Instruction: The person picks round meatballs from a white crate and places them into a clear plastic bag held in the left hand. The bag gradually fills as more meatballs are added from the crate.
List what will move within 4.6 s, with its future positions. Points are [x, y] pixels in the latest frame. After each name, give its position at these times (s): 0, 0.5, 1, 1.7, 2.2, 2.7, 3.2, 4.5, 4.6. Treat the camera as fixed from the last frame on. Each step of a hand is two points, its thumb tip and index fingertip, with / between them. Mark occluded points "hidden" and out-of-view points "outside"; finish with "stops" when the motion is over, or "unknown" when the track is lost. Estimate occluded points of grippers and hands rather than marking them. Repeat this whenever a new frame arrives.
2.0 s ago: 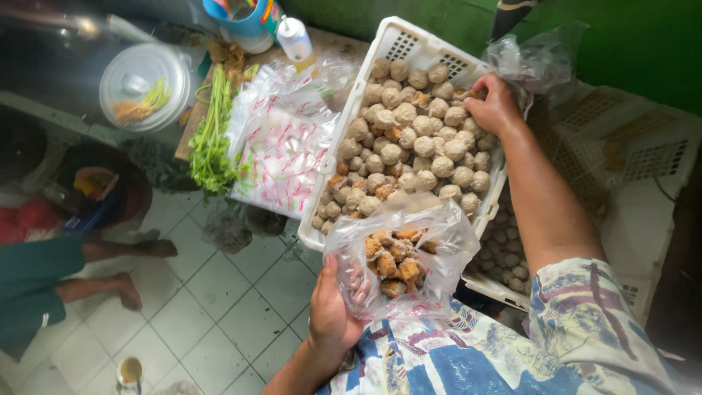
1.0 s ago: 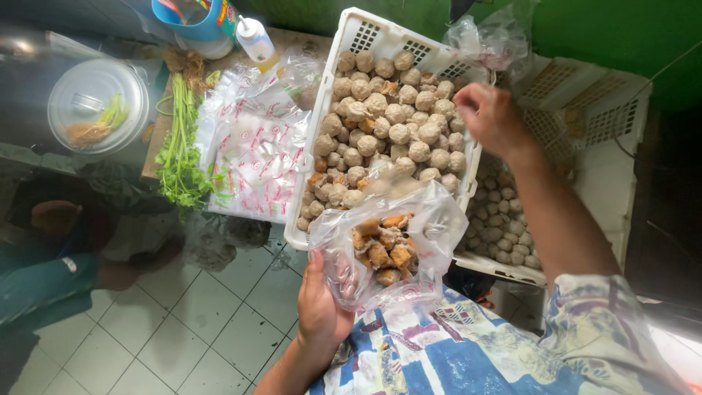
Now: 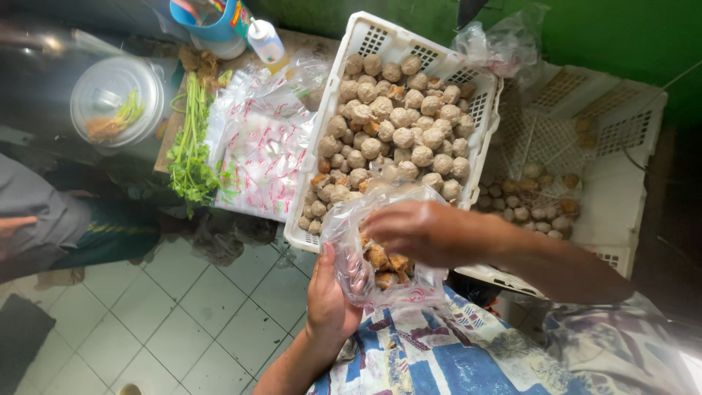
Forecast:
left hand: [322, 245]/[346, 251] [311, 253]/[335, 259] [308, 248]/[334, 267] [314, 256]/[337, 264] [324, 242]/[347, 253] [331, 241]/[353, 239] [322, 248]/[345, 261] [324, 244]/[348, 254] [325, 243]/[348, 254]
right hand: [396, 237]/[382, 227] [406, 103]/[437, 80] [353, 121]/[353, 102] [415, 93]/[431, 86] [451, 125]/[442, 110] [439, 135]/[443, 128] [454, 137]/[452, 138] [439, 121]/[434, 122] [443, 118]/[432, 115]

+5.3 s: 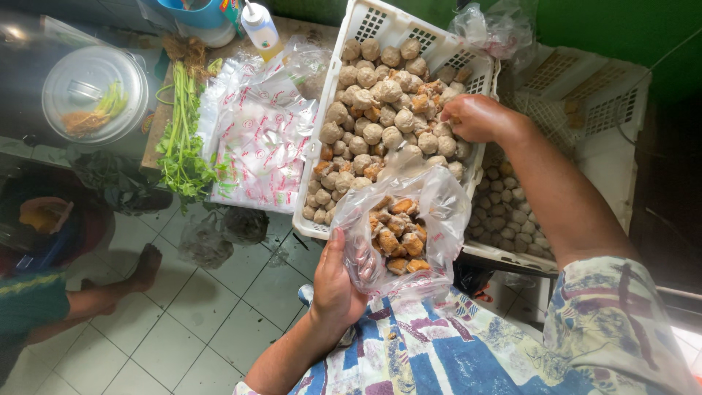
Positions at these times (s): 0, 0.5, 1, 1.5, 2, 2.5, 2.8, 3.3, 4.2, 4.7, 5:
clear plastic bag of fried pieces: [400, 233] [395, 237] [395, 237] [397, 232] [397, 232] [401, 247] [420, 248] [421, 233] [410, 241] [412, 245] [416, 242]
brown fried piece: hidden hidden [421, 96] [403, 198] hidden hidden hidden hidden hidden hidden hidden
left hand: [335, 229]/[357, 227] [332, 231]/[356, 237] [322, 247]/[348, 265] [329, 232]/[356, 252] [322, 234]/[348, 251] [347, 284]/[373, 277] [411, 326]/[415, 322] [412, 279]/[415, 301] [384, 266]/[405, 249] [389, 259]/[412, 246] [379, 259]/[405, 248]
right hand: [454, 125]/[442, 118] [427, 206]/[415, 198] [422, 96]/[416, 86] [426, 186]/[405, 168] [432, 100]/[429, 97] [423, 185]/[393, 176] [413, 185]/[395, 160] [415, 162]/[415, 169] [345, 162]/[341, 147] [335, 196]/[332, 177] [354, 165]/[344, 164]

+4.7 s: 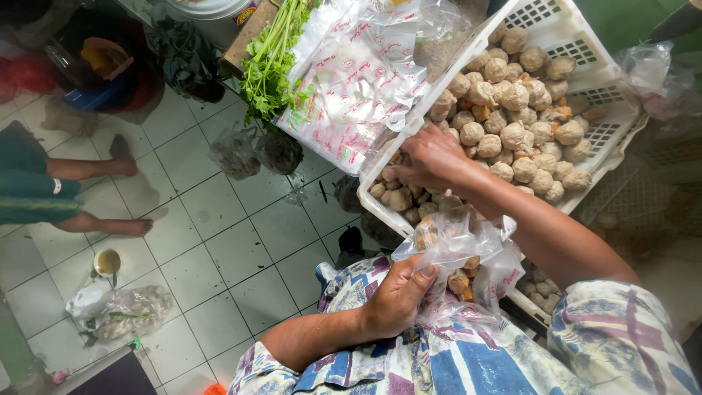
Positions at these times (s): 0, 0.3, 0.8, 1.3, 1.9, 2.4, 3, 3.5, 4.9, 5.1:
clear plastic bag of fried pieces: [461, 266] [467, 265] [466, 252] [467, 268] [462, 258] [469, 265] [466, 263] [461, 264] [470, 263] [470, 263]
left hand: [433, 268]/[458, 265] [423, 264]/[451, 264] [418, 271]/[446, 271] [432, 298]/[454, 305] [417, 259]/[444, 255] [434, 297]/[451, 309] [434, 288]/[456, 294] [416, 270]/[444, 256] [436, 291]/[461, 295] [437, 293]/[462, 296]
right hand: [396, 175]/[401, 154] [434, 156]/[422, 148] [479, 320]/[459, 294] [462, 171]/[450, 152] [487, 305]/[473, 276] [470, 182]/[467, 173] [455, 182]/[452, 167] [494, 294]/[475, 270] [462, 182]/[453, 172] [491, 133]/[488, 113]

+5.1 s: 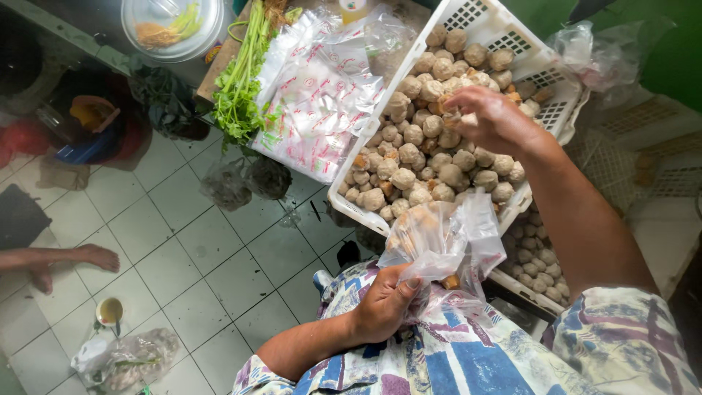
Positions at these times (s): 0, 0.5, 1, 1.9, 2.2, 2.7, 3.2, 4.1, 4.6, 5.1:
clear plastic bag of fried pieces: [444, 248] [444, 252] [442, 252] [441, 248] [441, 249] [438, 250] [433, 248] [428, 249] stops
left hand: [416, 280]/[443, 281] [415, 283]/[443, 283] [414, 281]/[442, 281] [412, 275]/[439, 276] [413, 274]/[438, 275] [394, 250]/[421, 246] [373, 241]/[401, 227] [373, 229]/[394, 232] [368, 246]/[398, 233] [365, 241]/[395, 229]
right hand: [450, 127]/[444, 108] [451, 133]/[444, 120] [433, 136]/[422, 131] [433, 138]/[431, 136] [432, 153]/[426, 147] [470, 120]/[468, 104] [452, 126]/[443, 116] [460, 229]/[451, 208] [433, 124]/[428, 115] [501, 114]/[499, 95]

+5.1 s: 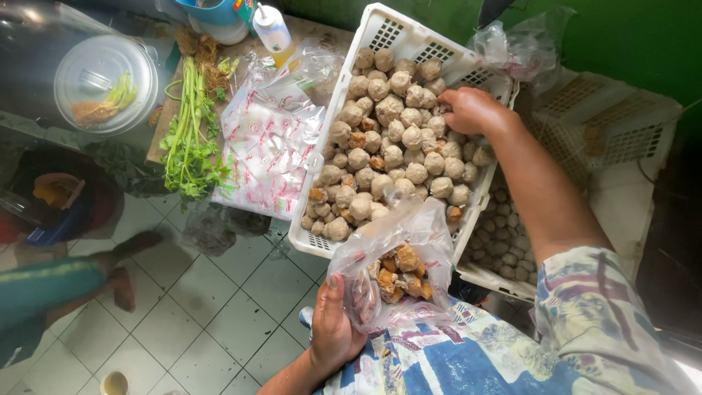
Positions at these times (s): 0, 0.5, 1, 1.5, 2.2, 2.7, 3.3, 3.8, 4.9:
left hand: [334, 276]/[363, 256] [332, 273]/[362, 253] [331, 270]/[361, 249] [324, 256]/[351, 258] [318, 264]/[345, 258] [323, 259]/[351, 251] [323, 257]/[351, 237] [319, 257]/[347, 244] [328, 255]/[354, 242]
right hand: [448, 116]/[442, 98] [450, 116]/[440, 99] [452, 125]/[447, 103] [431, 185]/[415, 172] [439, 106]/[434, 98] [443, 125]/[429, 102] [478, 112]/[459, 101] [417, 191]/[415, 181] [441, 209]/[427, 202]

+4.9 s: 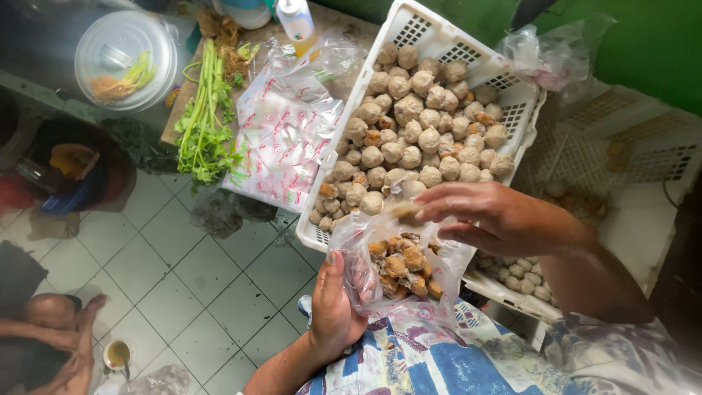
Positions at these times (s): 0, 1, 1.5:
brown fried piece: [486, 94] [494, 104] [466, 152]
right hand: [453, 218]/[440, 209] [495, 97]/[490, 83] [477, 143]/[467, 123]

